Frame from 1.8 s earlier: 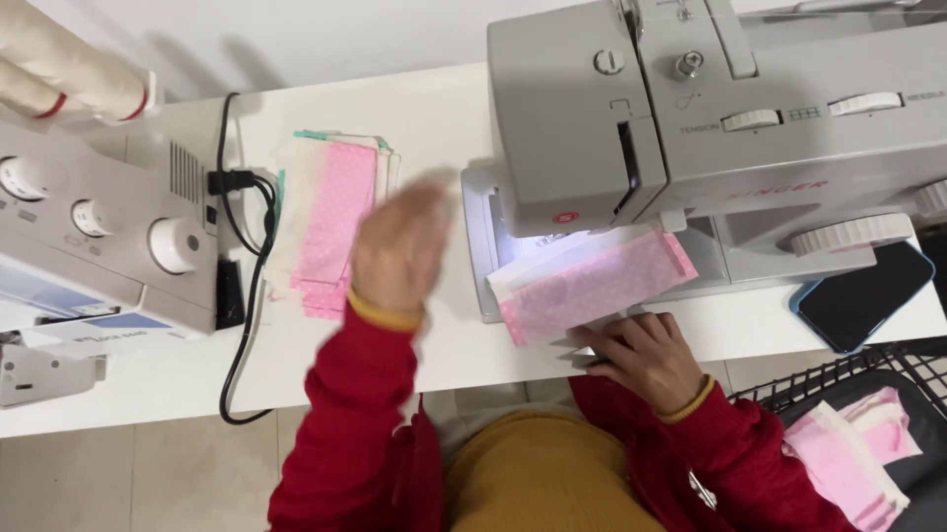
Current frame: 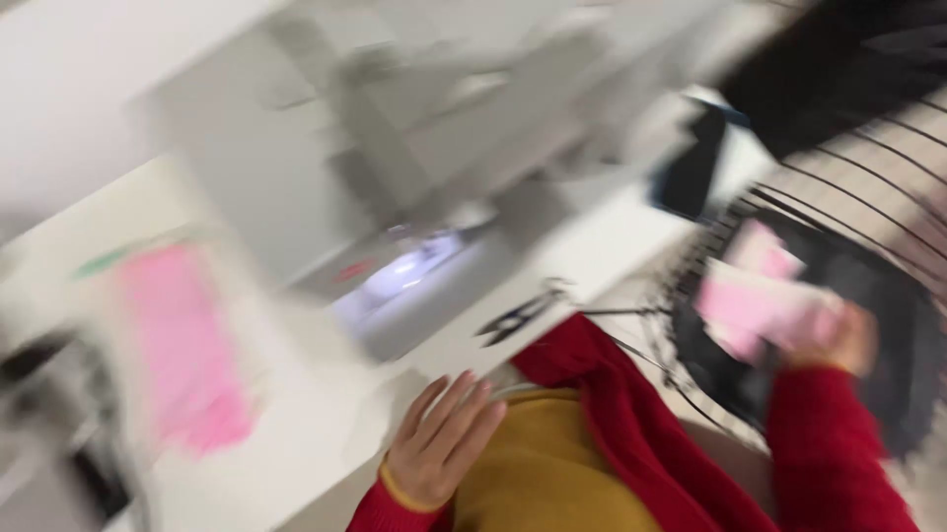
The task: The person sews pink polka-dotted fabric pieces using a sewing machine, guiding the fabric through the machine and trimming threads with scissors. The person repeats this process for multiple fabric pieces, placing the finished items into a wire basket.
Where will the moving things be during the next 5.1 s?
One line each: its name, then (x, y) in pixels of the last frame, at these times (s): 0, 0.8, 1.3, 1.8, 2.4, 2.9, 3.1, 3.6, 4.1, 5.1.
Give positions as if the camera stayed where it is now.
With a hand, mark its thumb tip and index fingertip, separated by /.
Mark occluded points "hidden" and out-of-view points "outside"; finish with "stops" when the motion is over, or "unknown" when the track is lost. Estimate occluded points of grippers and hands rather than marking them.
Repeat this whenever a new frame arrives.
pink polka-dot fabric piece: (767, 307) hidden hidden (708, 315) stops
pink polka-dot fabric piece: (170, 337) (172, 325) (211, 366) (386, 421) (389, 368) (381, 368) (414, 389) (425, 334) (405, 322) (410, 309)
left hand: (475, 419)/(494, 393) (124, 461)/(112, 440) outside/(75, 512) (227, 526)/(240, 513) (310, 413)/(292, 403) (331, 395)/(308, 377) (348, 401)/(347, 386) (345, 310)/(334, 298) (276, 274)/(269, 275) (346, 328)/(337, 289)

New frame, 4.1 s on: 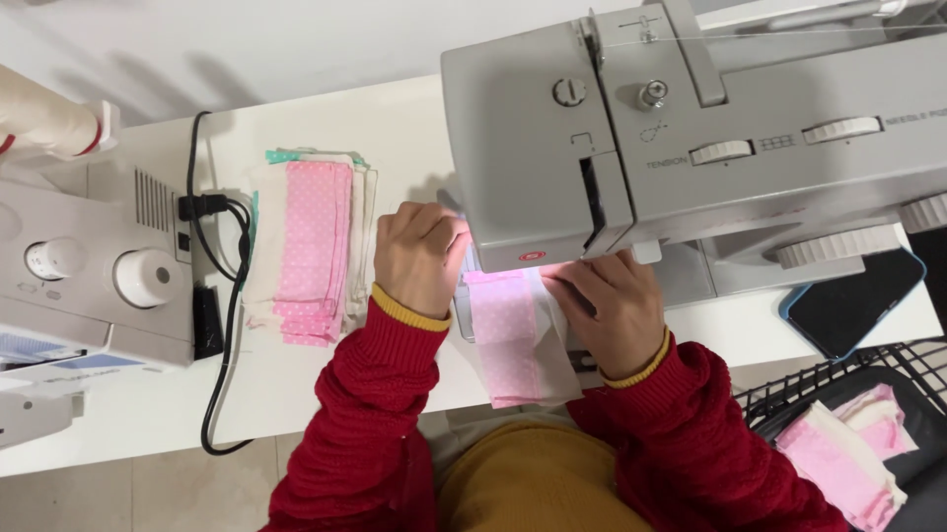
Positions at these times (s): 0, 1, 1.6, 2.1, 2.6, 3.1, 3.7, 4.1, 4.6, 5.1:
pink polka-dot fabric piece: (515, 322) (525, 311) (529, 304) (524, 293) (519, 293) (519, 293) (519, 281) (517, 283) (507, 300) (504, 307)
left hand: (465, 234)/(460, 232) (508, 308)/(524, 272) (497, 297)/(482, 245) (532, 331)/(537, 284) (533, 336)/(541, 294) (534, 334)/(542, 291) (530, 305)/(534, 268) (530, 306)/(533, 269) (516, 378)/(519, 350) (546, 433)/(553, 398)
right hand: (552, 280)/(554, 271) (557, 276)/(560, 266) (557, 277)/(563, 269) (561, 272)/(563, 260) (563, 271)/(572, 241) (562, 269)/(573, 240) (618, 214)/(606, 203) (608, 213)/(601, 193) (596, 323)/(598, 301) (564, 406)/(574, 392)

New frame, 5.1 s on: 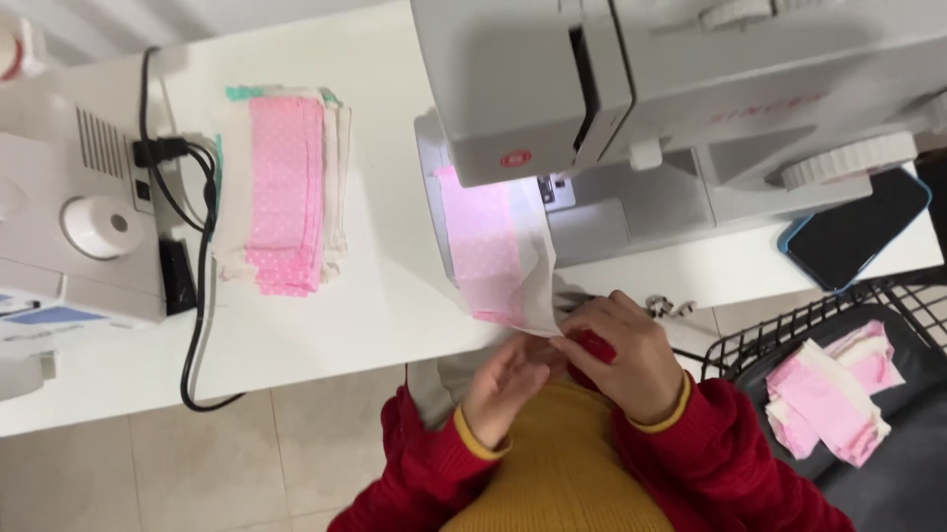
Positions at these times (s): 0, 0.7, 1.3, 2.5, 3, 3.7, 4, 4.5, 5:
pink polka-dot fabric piece: (497, 248) (502, 270) (500, 268) (519, 271) (524, 265) (523, 262) (525, 261) (503, 251) (503, 250)
left hand: (542, 377)/(550, 341) (551, 357)/(546, 335) (538, 358)/(538, 345) (512, 268)/(524, 228) (533, 232)/(530, 193) (540, 235)/(529, 198) (539, 241)/(536, 199) (635, 279)/(668, 205) (582, 271)/(624, 215)
right hand: (561, 345)/(571, 330) (569, 361)/(584, 357) (561, 366)/(561, 352) (587, 372)/(576, 352) (587, 370)/(576, 347) (581, 360)/(571, 338) (583, 361)/(575, 339) (596, 367)/(589, 353) (577, 351)/(570, 335)

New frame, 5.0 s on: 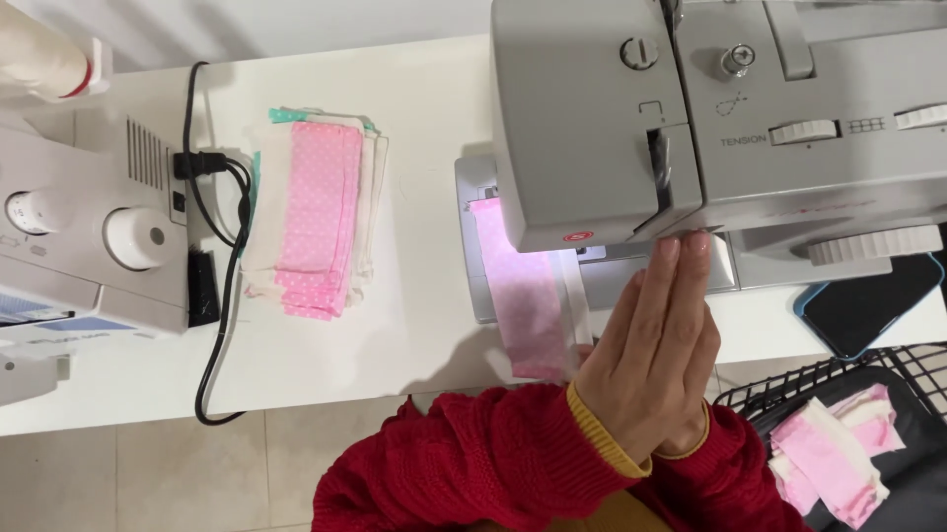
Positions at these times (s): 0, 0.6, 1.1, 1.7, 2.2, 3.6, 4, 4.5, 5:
pink polka-dot fabric piece: (533, 291) (536, 300) (564, 312) (560, 296) (555, 282) (533, 266) (529, 259) (524, 264) (522, 262)
left hand: (613, 322)/(664, 276) (695, 344)/(717, 292) (548, 286)/(556, 263) (560, 278)/(556, 246) (555, 265)/(549, 224) (511, 218)/(532, 170) (532, 169)/(542, 124) (549, 104)/(555, 73) (534, 99)/(534, 89)
right hand: (600, 400)/(595, 384) (608, 415)/(600, 395) (615, 411)/(610, 389) (612, 400)/(608, 381) (600, 377)/(603, 368) (591, 328)/(585, 315) (591, 315)/(585, 302) stops

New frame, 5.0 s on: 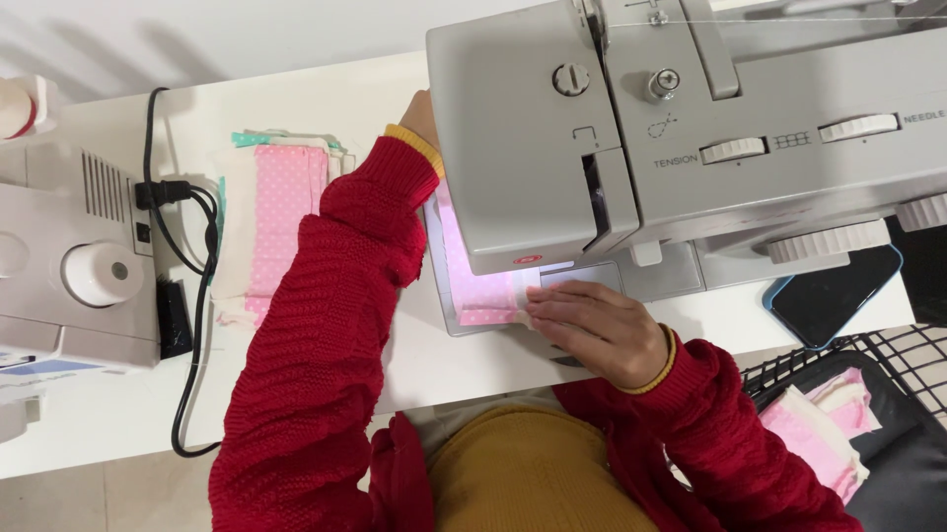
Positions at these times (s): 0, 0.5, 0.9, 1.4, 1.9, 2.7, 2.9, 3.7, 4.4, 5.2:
pink polka-dot fabric piece: (485, 278) (461, 245) (452, 232) (443, 215) (451, 221) (448, 220) (447, 217) (444, 206) (441, 191) (435, 188)
left hand: (488, 110)/(487, 100) (492, 119)/(485, 107) (480, 121)/(473, 114) (497, 292)/(501, 282) (508, 308)/(516, 284) (512, 328)/(508, 284) (511, 323)/(508, 280) (516, 314)/(507, 273) (516, 292)/(501, 262) (520, 283)/(504, 251)
right hand: (553, 329)/(544, 318) (548, 308)/(536, 295) (553, 298)/(533, 278) (554, 294)/(551, 277) (561, 302)/(545, 282) (562, 302)/(541, 282) (560, 296)/(541, 277) (568, 289)/(550, 273) (564, 276)/(563, 269) (679, 282)/(640, 261)

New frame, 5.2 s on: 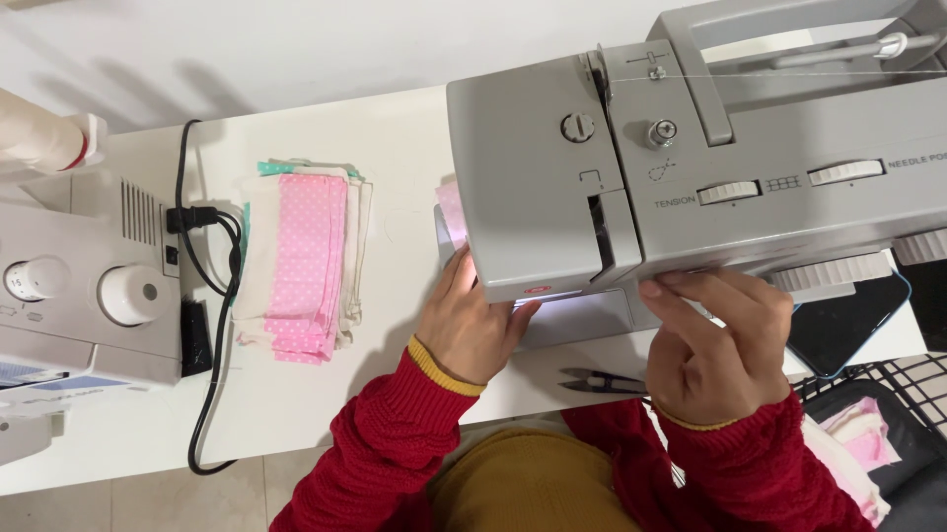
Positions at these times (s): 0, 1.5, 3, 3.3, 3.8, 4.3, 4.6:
pink polka-dot fabric piece: (453, 211) (450, 191) (493, 310) (484, 307) (406, 404) (409, 430) (407, 425)
black thread snips: (604, 381) (622, 364) (617, 359) (617, 359) (618, 367) (509, 392) (470, 396)
left hand: (534, 304)/(518, 273) (469, 251)/(494, 202) (496, 264)/(490, 226) (469, 260)/(481, 236) (398, 363)/(391, 380) (408, 385)/(408, 369) (408, 384)/(410, 370)
right hand: (690, 307)/(652, 287) (622, 402)/(599, 372) (855, 341)/(853, 334) (760, 355)/(755, 348) (617, 388)/(621, 364) (526, 389)/(506, 399) (474, 370)/(449, 416)

